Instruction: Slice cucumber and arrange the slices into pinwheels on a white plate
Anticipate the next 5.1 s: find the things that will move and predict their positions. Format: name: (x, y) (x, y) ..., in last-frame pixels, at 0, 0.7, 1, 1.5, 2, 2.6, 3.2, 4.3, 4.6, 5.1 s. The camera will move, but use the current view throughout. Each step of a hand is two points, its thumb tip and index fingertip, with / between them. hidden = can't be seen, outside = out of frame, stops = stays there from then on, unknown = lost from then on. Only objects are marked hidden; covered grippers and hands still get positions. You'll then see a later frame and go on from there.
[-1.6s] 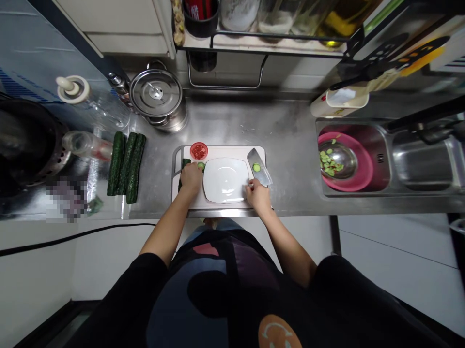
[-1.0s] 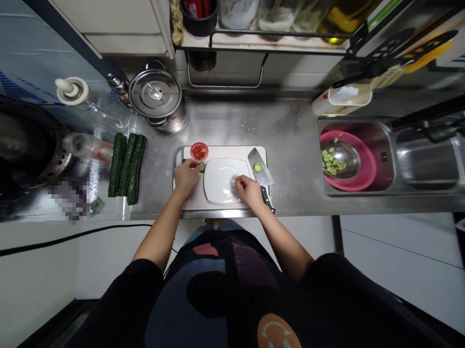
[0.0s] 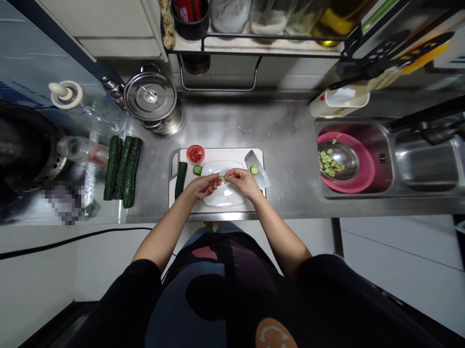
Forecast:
cucumber half-slice: (221, 179) (222, 163) stops
cucumber half-slice: hidden hidden hidden hidden hidden hidden hidden (202, 168) (214, 179) (219, 185)
left hand: (220, 172)/(220, 181) (219, 166)/(222, 166) (218, 164)/(220, 166) (219, 170)/(224, 169) (218, 174)/(224, 171) (217, 174)/(224, 168) (196, 171)/(195, 172) (201, 172)/(203, 169) (214, 179)/(214, 180) (218, 180)/(221, 190)
right hand: (225, 177)/(225, 178) (230, 172)/(228, 176) (229, 171)/(227, 175) (228, 180)/(223, 176) (224, 183)/(221, 175) (224, 182)/(220, 174) (226, 193)/(219, 187) (225, 186)/(219, 182) (217, 181)/(215, 177) (221, 184)/(222, 185)

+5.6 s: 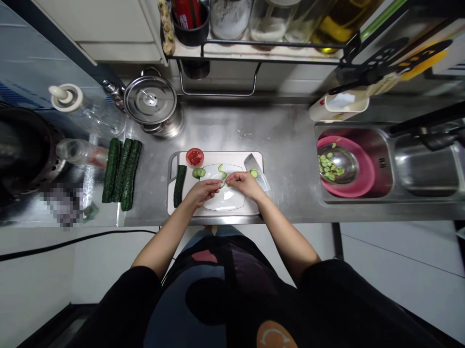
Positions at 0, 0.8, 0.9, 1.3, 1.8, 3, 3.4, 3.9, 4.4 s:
cucumber half-slice: (222, 184) (219, 173) stops
cucumber half-slice: (224, 182) (225, 169) stops
left hand: (223, 186)/(222, 182) (215, 174)/(218, 173) (215, 174)/(218, 172) (215, 174)/(218, 171) (216, 174)/(218, 173) (220, 180)/(225, 173) (220, 179)/(225, 173) (220, 180)/(225, 173) (196, 174)/(199, 169)
right hand: (226, 182)/(225, 184) (228, 167)/(224, 169) (228, 167)/(224, 169) (227, 167)/(224, 169) (230, 168)/(226, 166) (229, 176)/(222, 172) (230, 176)/(223, 171) (231, 178)/(224, 171) (238, 182)/(229, 177)

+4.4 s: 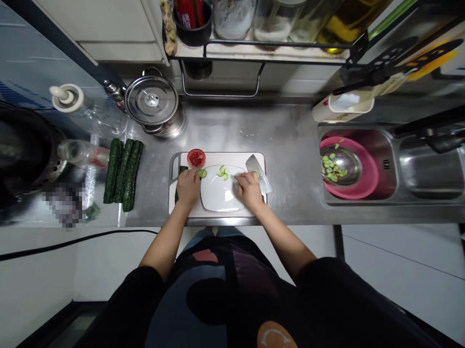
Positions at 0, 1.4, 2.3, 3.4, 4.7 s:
cucumber half-slice: hidden (228, 194) (235, 188) stops
cucumber half-slice: hidden (231, 193) (238, 185) stops
left hand: (197, 175)/(200, 170) (231, 193)/(225, 191) (232, 190)/(234, 187) (237, 200)/(239, 190) (238, 201)/(237, 189)
right hand: (239, 183)/(230, 178) (233, 195)/(233, 194) (243, 184)/(240, 184) (243, 198)/(238, 185) (244, 195)/(241, 186)

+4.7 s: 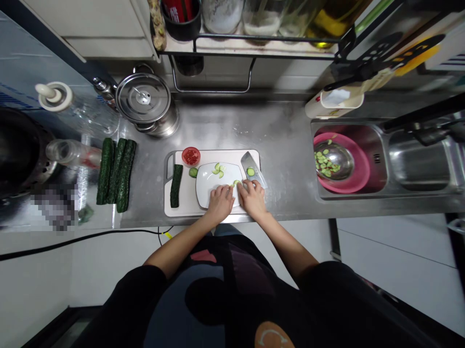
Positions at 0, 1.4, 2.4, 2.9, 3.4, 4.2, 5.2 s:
cucumber half-slice: hidden (194, 171) (227, 203) (232, 184) (234, 181) stops
cucumber half-slice: hidden hidden (230, 203) (238, 192) (237, 187) stops
left hand: (233, 198)/(233, 187) (190, 174)/(193, 172) (227, 196)/(227, 205) (231, 188)/(232, 186) (229, 181)/(234, 180) (229, 180)/(233, 180) (228, 186)/(232, 188)
right hand: (240, 193)/(236, 184) (221, 211)/(214, 206) (231, 201)/(233, 200) (240, 191)/(239, 191) (240, 186)/(238, 188) (240, 186)/(237, 188) (235, 197)/(231, 191)

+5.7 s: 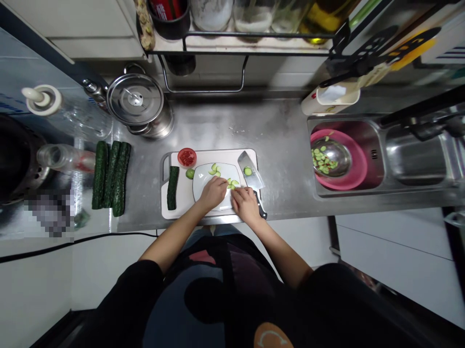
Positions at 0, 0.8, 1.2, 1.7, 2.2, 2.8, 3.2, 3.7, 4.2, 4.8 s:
cucumber half-slice: hidden hidden (191, 173) (208, 192) (217, 197) stops
left hand: (226, 186)/(230, 187) (190, 173)/(190, 174) (190, 173)/(189, 174) (210, 193)/(204, 192) (212, 196)/(215, 197) (211, 200)/(213, 203) (208, 203)/(215, 202) (209, 207)/(215, 203) stops
right hand: (233, 197)/(228, 191) (222, 217)/(213, 213) (222, 216)/(214, 214) (217, 195)/(216, 190) (221, 199)/(223, 197) (221, 204)/(216, 205) (219, 209)/(213, 206) (218, 215)/(213, 209) stops

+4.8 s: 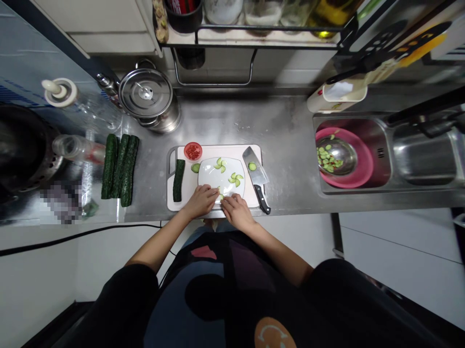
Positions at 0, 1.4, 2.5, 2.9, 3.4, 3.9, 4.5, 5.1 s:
cucumber half-slice: hidden (196, 166) (217, 193) stops
left hand: (213, 201)/(221, 196) (195, 169)/(193, 167) (217, 196)/(215, 194) (212, 197)/(219, 196) (215, 201)/(221, 199) stops
right hand: (222, 208)/(217, 202) (226, 206)/(220, 202) (223, 192)/(222, 190) (225, 190)/(222, 191) (226, 189)/(219, 191) (225, 189)/(219, 190) (227, 191)/(222, 192) (226, 203)/(221, 194)

